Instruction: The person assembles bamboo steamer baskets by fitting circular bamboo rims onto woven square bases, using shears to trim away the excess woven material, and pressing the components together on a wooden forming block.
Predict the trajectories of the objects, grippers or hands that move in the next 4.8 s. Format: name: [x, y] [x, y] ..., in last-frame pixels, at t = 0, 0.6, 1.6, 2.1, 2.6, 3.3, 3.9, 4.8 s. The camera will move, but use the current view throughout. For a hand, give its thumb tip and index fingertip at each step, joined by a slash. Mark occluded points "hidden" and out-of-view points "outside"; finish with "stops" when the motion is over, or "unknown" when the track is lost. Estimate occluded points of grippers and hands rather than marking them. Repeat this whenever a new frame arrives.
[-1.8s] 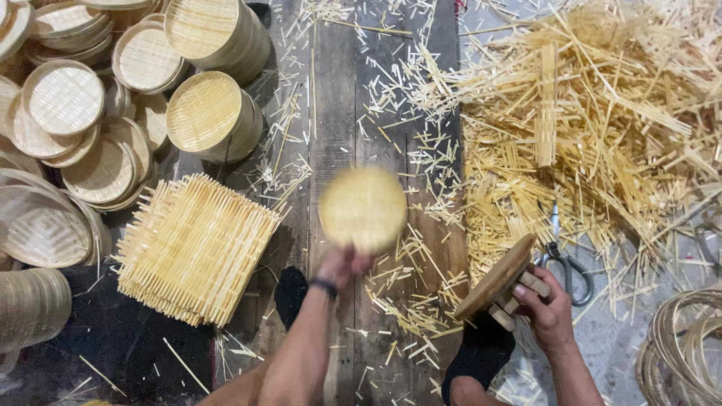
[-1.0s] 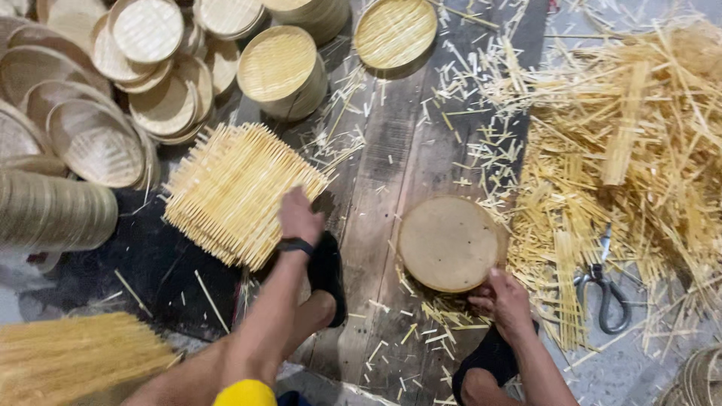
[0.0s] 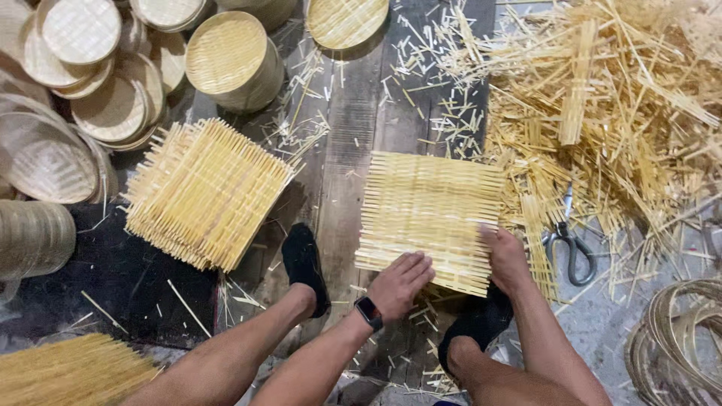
woven bamboo mat: [431, 222] [416, 219] [430, 222] [434, 216] stops
thin bamboo rim hoop: hidden hidden outside outside outside outside outside [497, 392]
left hand: [416, 274]/[433, 263] [373, 221]/[366, 213] [392, 224]/[362, 205] [374, 212]/[346, 199] [369, 204]/[342, 189] [347, 200]/[327, 189] [408, 190]/[397, 173] [435, 238]/[449, 257]
right hand: [487, 229]/[475, 225] [461, 232]/[469, 225] outside outside outside outside outside [455, 281]/[465, 269]

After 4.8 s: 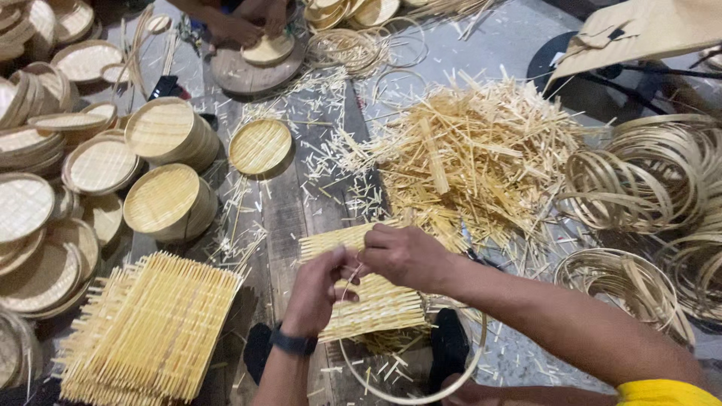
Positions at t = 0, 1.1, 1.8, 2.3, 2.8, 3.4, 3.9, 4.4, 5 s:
woven bamboo mat: [363, 284] [363, 284] [363, 284] [363, 284] [363, 284] [363, 284] [363, 284] [363, 284] [365, 260]
thin bamboo rim hoop: [413, 335] [363, 277] [339, 251] [350, 265] [353, 264] [352, 269] [352, 272] [352, 278] [361, 267]
left hand: [339, 248]/[355, 261] [303, 231]/[300, 249] [275, 248]/[283, 258] [308, 267]/[303, 264] [314, 272]/[307, 272] [315, 281]/[308, 279] [313, 278]/[308, 281] [313, 284]/[309, 285] [342, 234]/[343, 231]
right hand: [359, 268]/[362, 258] [380, 223]/[386, 243] [387, 220]/[399, 249] [385, 246]/[388, 240] [387, 248]/[391, 243] [385, 250]/[389, 248] [386, 254]/[391, 250] [385, 258]/[390, 255] [336, 316]/[333, 280]

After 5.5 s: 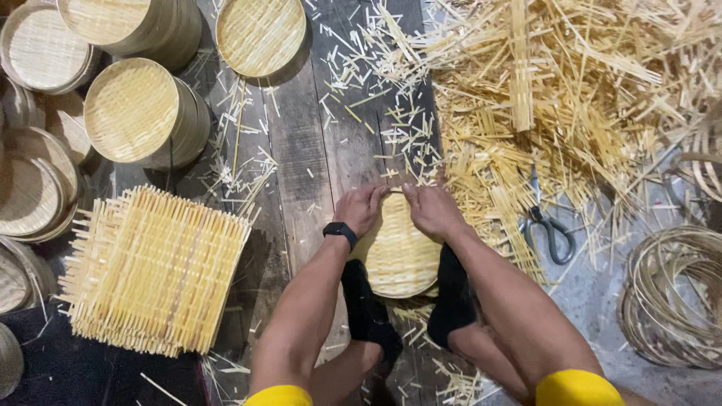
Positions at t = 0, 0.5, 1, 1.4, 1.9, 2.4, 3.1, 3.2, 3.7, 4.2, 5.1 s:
round wooden forming block: hidden hidden hidden [444, 245] [386, 278] [400, 280] [395, 270] [395, 270] [406, 254] [401, 258] [404, 263]
woven bamboo mat: [397, 242] [396, 242] [401, 235] [449, 232] [388, 280] [399, 282] [392, 273] [392, 273] [405, 259] [400, 259] [400, 263]
thin bamboo rim hoop: [397, 242] [396, 242] [401, 235] [448, 235] [388, 280] [399, 282] [392, 273] [392, 273] [405, 259] [400, 259] [400, 263]
metal shears: [537, 214] [537, 214] [537, 214] [537, 214] [533, 221] [617, 252] [563, 171] [550, 190] [493, 246] [454, 229] [441, 220]
left hand: [383, 187]/[384, 188] [367, 187]/[367, 190] [365, 183]/[362, 195] [434, 230]/[413, 222] [355, 314]/[366, 301] [421, 291]/[393, 247] [421, 290]/[385, 248] [420, 290]/[391, 245] [423, 286]/[413, 234] [430, 255]/[386, 225] [424, 287]/[414, 235]
right hand: [404, 186]/[415, 193] [441, 180]/[447, 193] [699, 381]/[699, 378] [589, 294]/[590, 291] [556, 249]/[559, 237] [624, 287]/[654, 275] [579, 183]/[590, 188] [553, 207]/[567, 219] [492, 272]/[510, 244] [470, 246]/[491, 228] [468, 240]/[487, 226]

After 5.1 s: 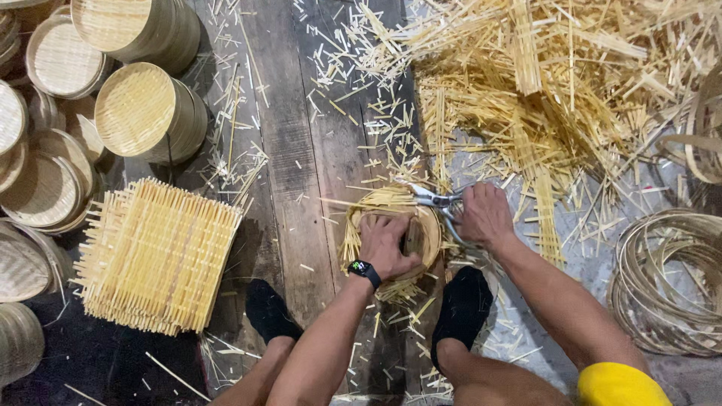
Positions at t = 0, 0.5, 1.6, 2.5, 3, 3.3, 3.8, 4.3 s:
round wooden forming block: [397, 237] [395, 231] [389, 232] [394, 234] [390, 233] [390, 236] [390, 241] [371, 230]
woven bamboo mat: [393, 237] [391, 231] [389, 232] [394, 235] [390, 234] [390, 237] [390, 242] [371, 231]
thin bamboo rim hoop: [393, 237] [391, 231] [389, 232] [394, 235] [390, 234] [390, 237] [390, 242] [371, 231]
metal shears: [440, 202] [442, 200] [443, 202] [439, 200] [443, 204] [441, 205] [439, 208] [524, 244]
left hand: [414, 259]/[407, 212] [412, 254]/[380, 202] [397, 256]/[395, 204] [415, 257]/[405, 206] [412, 258]/[420, 229] [421, 249]/[422, 239] [422, 268]/[411, 263] [403, 223]/[393, 217]
right hand: [462, 219]/[481, 206] [469, 210]/[481, 205] [467, 217]/[481, 203] [467, 210]/[477, 201] [465, 214]/[477, 207] [456, 218]/[473, 199] [466, 216]/[475, 209] [516, 261]/[524, 264]

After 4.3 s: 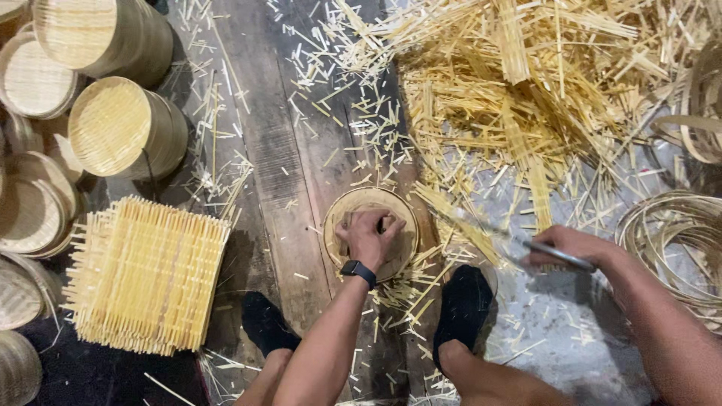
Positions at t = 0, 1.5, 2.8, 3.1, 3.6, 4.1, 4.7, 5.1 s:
round wooden forming block: [370, 233] [393, 253] [389, 239] [400, 241] [424, 238] [442, 237] [389, 233] [384, 227]
woven bamboo mat: [370, 235] [393, 254] [384, 250] [376, 245] [367, 255] [181, 61] stops
thin bamboo rim hoop: [370, 235] [393, 254] [384, 250] [376, 245] [367, 255] [181, 61] stops
metal shears: [525, 242] [496, 182] stops
left hand: [401, 225]/[391, 219] [357, 210]/[357, 208] [361, 270]/[358, 264] [356, 244]/[351, 222] [339, 241]/[341, 238] [336, 212]/[347, 218] [294, 251]/[284, 242] [212, 280]/[200, 268]
right hand: [520, 258]/[528, 261] [435, 244]/[447, 238] [422, 268]/[441, 241] [391, 275]/[413, 204] [421, 257]/[446, 204] [449, 246]/[459, 211] [418, 239]/[418, 242] [415, 239]/[412, 249]

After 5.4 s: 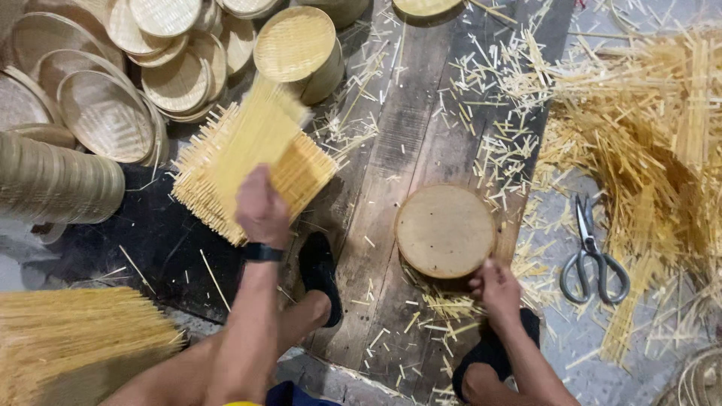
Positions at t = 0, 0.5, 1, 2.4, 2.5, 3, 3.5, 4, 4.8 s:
woven bamboo mat: [255, 144] [468, 246] [486, 254] [482, 249] stops
thin bamboo rim hoop: hidden hidden hidden [548, 277] [531, 256] [524, 275] [505, 246] [472, 251] [472, 250]
left hand: [274, 186]/[274, 167] [427, 270]/[421, 254] [426, 240]/[419, 234] [478, 203]/[486, 221] [467, 201]/[471, 219] [465, 209]/[454, 228] [438, 205]/[441, 223] [423, 232]/[421, 224] [423, 232]/[421, 226]
right hand: [485, 260]/[478, 263] [501, 264]/[505, 259] [539, 286]/[554, 282] [625, 342]/[621, 336] [661, 280]/[645, 279] [608, 242]/[606, 269] [597, 247]/[582, 269] [526, 262]/[534, 258] [525, 263]/[533, 260]

